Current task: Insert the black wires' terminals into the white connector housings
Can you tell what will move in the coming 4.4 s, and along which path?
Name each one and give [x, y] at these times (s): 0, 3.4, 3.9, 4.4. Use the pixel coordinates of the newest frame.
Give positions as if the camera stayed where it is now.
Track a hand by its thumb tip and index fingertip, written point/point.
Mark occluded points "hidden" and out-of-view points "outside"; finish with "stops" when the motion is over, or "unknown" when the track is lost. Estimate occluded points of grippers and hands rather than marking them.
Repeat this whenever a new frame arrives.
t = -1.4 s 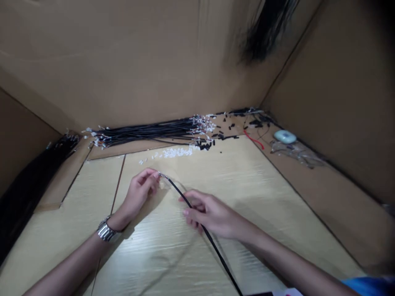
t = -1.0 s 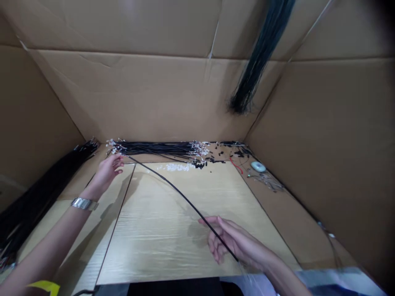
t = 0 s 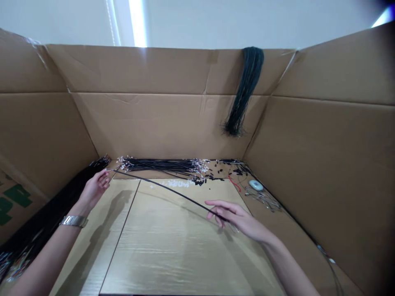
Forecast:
black cable with wired ends: [172, 190] [91, 198] stops
black cable with wired ends: hidden [149, 242] [171, 221] [176, 212]
left hand: [107, 172]/[108, 172] [155, 170]/[163, 173] [181, 172]/[189, 180] [189, 175]/[193, 185]
right hand: [215, 209]/[204, 205] [132, 274]/[132, 288] [198, 182]/[199, 179] [194, 180]/[196, 180]

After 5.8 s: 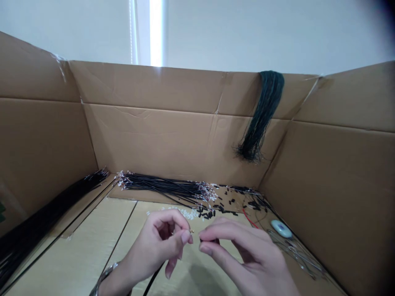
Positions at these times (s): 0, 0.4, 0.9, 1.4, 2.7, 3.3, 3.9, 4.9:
black cable with wired ends: [152, 281] [152, 291] [154, 293] [161, 295] [166, 242] [164, 240] [166, 245] [153, 284]
short black sleeve: [201, 241] [197, 240] [198, 243] [203, 252] [190, 234] [191, 232] [191, 236] hidden
left hand: [193, 231]/[185, 242] [196, 238]/[188, 252] [199, 246]/[190, 257] [199, 255]/[197, 267] [188, 237]/[189, 254] [187, 230]/[188, 249] [188, 237]/[189, 254] [194, 216]/[194, 227]
right hand: [200, 240]/[201, 247] [200, 239]/[196, 244] [200, 243]/[197, 248] [202, 251]/[202, 259] [197, 228]/[199, 247] [200, 234]/[193, 233] [190, 228]/[199, 254] [202, 204]/[201, 215]

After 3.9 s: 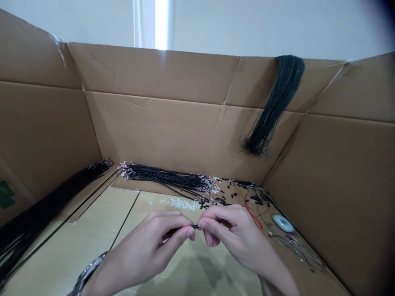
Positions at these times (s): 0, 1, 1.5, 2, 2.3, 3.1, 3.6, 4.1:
black cable with wired ends: [170, 234] [157, 270] [159, 270] [151, 268] [152, 271] [148, 268] [149, 270] [150, 271]
short black sleeve: hidden hidden hidden [208, 209] [201, 217] [200, 211] [194, 212] [193, 213]
left hand: [193, 227]/[192, 243] [199, 207]/[198, 218] [200, 211]/[199, 223] [196, 208]/[192, 224] [198, 213]/[194, 229] [188, 207]/[187, 221] stops
right hand: [195, 219]/[203, 244] [206, 196]/[205, 206] [203, 206]/[205, 204] [211, 213]/[197, 202] [204, 221]/[192, 219] [204, 215]/[195, 210] [200, 219]/[197, 220] [199, 220]/[194, 221]

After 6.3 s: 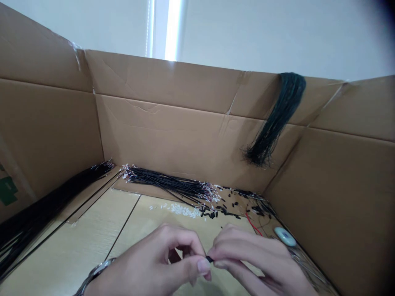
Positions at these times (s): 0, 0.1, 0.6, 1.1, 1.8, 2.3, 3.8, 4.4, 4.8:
black cable with wired ends: [181, 253] [178, 250] [159, 279] [173, 233] [174, 231] [212, 263] [191, 249] outside outside
short black sleeve: [210, 259] [209, 255] [208, 238] [207, 225] [202, 225] hidden hidden hidden hidden
left hand: [211, 264]/[204, 278] [211, 258]/[200, 273] [205, 242]/[196, 221] [200, 229]/[201, 238] [200, 226]/[204, 229] [219, 267]/[215, 277] [180, 240]/[182, 236] [176, 241]/[177, 240] [176, 244]/[177, 245]
right hand: [219, 259]/[210, 266] [215, 254]/[210, 262] [203, 238]/[194, 243] [222, 224]/[217, 226] [210, 217]/[215, 235] [255, 210]/[260, 229] [179, 239]/[177, 237] [183, 241]/[183, 242] [182, 245]/[184, 250]

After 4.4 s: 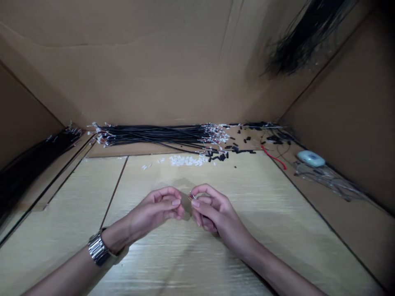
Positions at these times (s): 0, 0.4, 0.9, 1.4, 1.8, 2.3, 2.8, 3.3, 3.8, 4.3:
black cable with wired ends: [259, 278] [259, 278] [202, 214] [197, 207] [194, 211] [206, 214] [200, 212] [196, 206] [206, 213] [206, 217]
left hand: [180, 202]/[181, 199] [181, 205]/[182, 206] [187, 211]/[188, 212] [186, 210]/[187, 210] [186, 206]/[186, 207] [188, 215]/[188, 213] [187, 209]/[186, 210] [185, 210]/[185, 210] [185, 207]/[182, 204] [184, 205]/[180, 207]
right hand: [190, 199]/[191, 200] [190, 204]/[194, 208] [186, 210]/[195, 215] [186, 204]/[189, 210] [185, 208]/[188, 214] [188, 212]/[194, 215] [188, 207]/[191, 213] [188, 203]/[188, 211] [189, 206]/[190, 214] [188, 210]/[188, 217]

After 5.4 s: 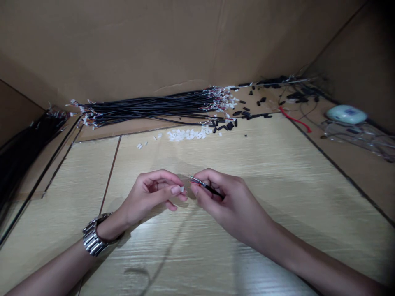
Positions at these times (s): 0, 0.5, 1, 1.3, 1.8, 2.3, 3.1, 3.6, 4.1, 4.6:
black cable with wired ends: [215, 192] [215, 192] [217, 193] [216, 192] [215, 195] [214, 194] [196, 188] [195, 186] [194, 186] [192, 190]
left hand: [184, 189]/[183, 187] [187, 193]/[186, 187] [187, 193]/[187, 189] [187, 193]/[187, 189] [188, 198]/[188, 195] [190, 196]/[188, 194] [186, 187]/[185, 183] [186, 186]/[186, 187] [187, 186]/[185, 188] [184, 189]/[186, 182]
right hand: [191, 187]/[191, 194] [192, 188]/[193, 195] [192, 187]/[192, 194] [192, 188]/[191, 194] [189, 191]/[192, 197] [191, 188]/[192, 197] [186, 185]/[190, 188] [183, 186]/[189, 192] [185, 185]/[189, 191] [186, 189]/[188, 197]

